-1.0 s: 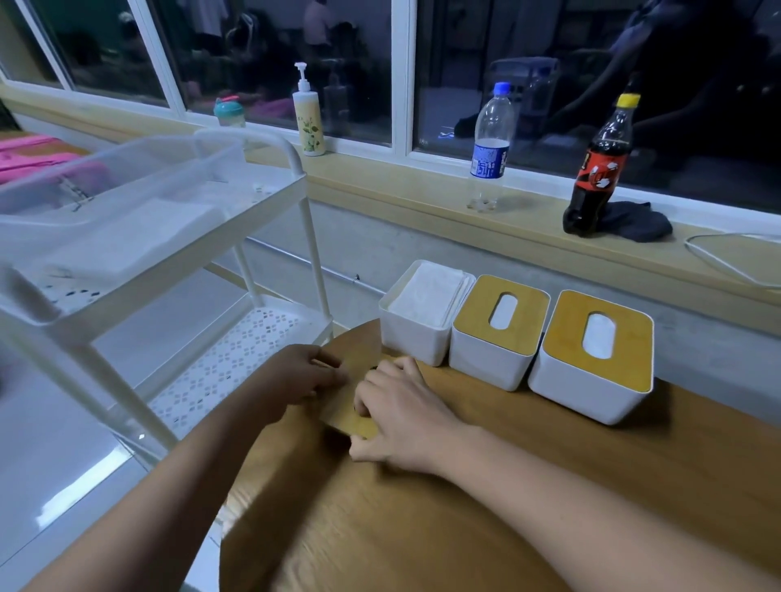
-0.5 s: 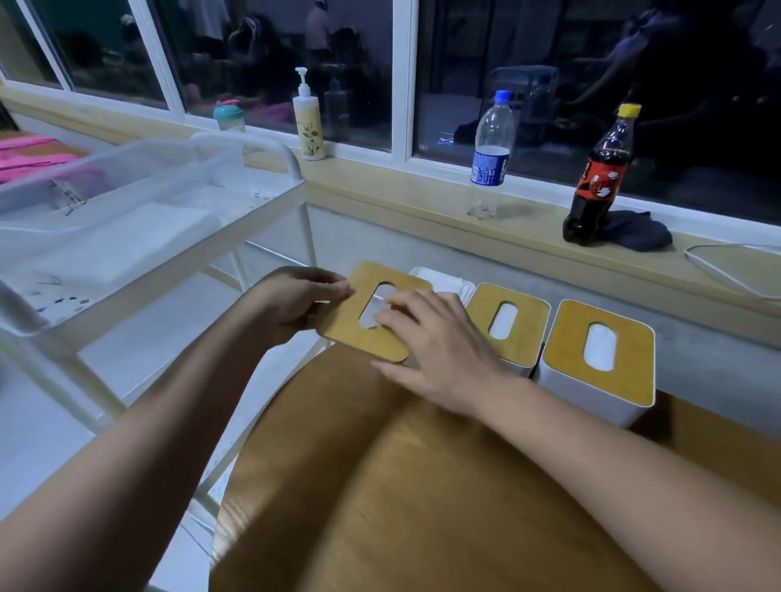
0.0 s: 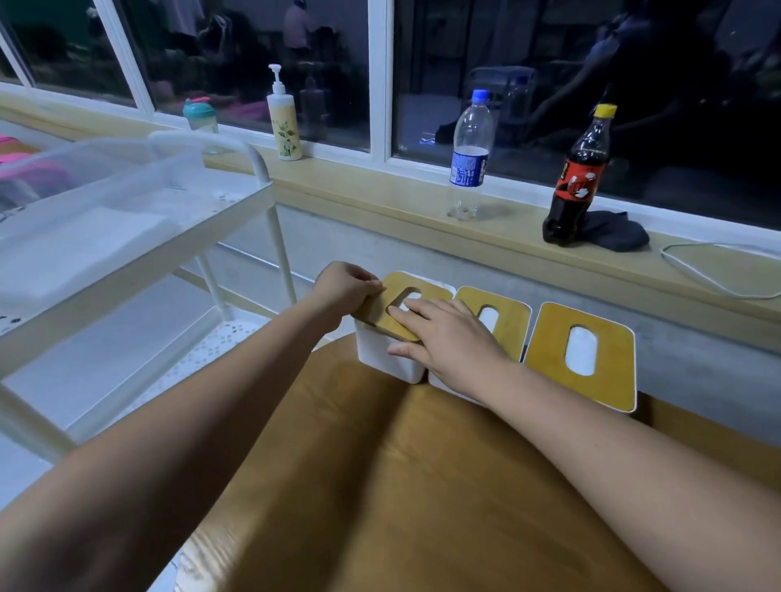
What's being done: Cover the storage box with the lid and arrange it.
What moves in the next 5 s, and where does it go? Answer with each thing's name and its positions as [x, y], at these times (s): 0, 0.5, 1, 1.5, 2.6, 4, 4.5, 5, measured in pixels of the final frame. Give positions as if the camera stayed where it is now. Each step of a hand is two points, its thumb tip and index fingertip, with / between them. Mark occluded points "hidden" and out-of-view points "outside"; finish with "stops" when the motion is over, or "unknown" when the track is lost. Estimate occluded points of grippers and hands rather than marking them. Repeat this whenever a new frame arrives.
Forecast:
left hand: [380, 284]/[380, 288] [388, 281]/[388, 284] [402, 276]/[392, 255] [408, 291]/[400, 271] [413, 286]/[395, 291] [404, 326]/[396, 281] [411, 299]/[397, 291] [407, 292]/[389, 294]
right hand: [392, 344]/[393, 304] [397, 334]/[399, 304] [412, 308]/[428, 275] [417, 314]/[446, 278] [422, 305]/[443, 275] [428, 292]/[446, 281] [424, 290]/[441, 286] [421, 288]/[444, 279]

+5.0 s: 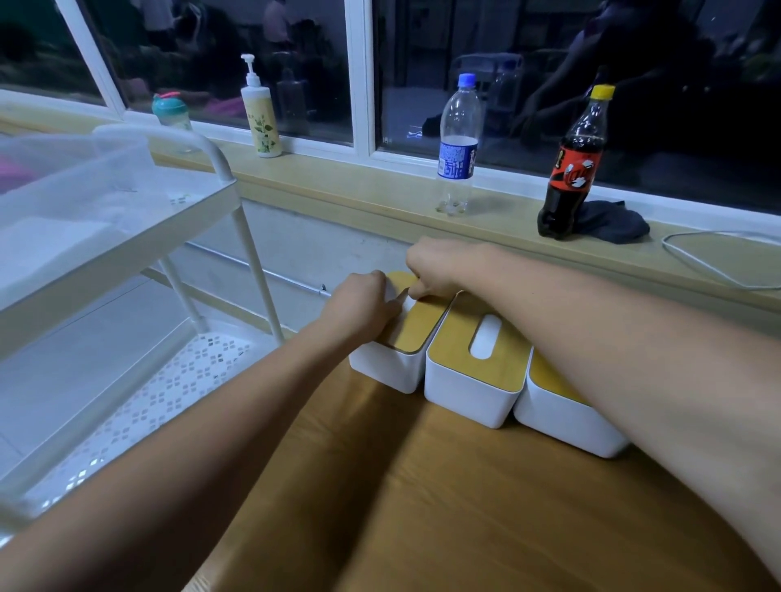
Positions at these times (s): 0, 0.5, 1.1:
left hand: [395, 296]/[376, 299] [403, 294]/[382, 288] [413, 289]/[391, 267]
right hand: [411, 291]/[435, 280] [413, 292]/[436, 286] [427, 279]/[429, 286]

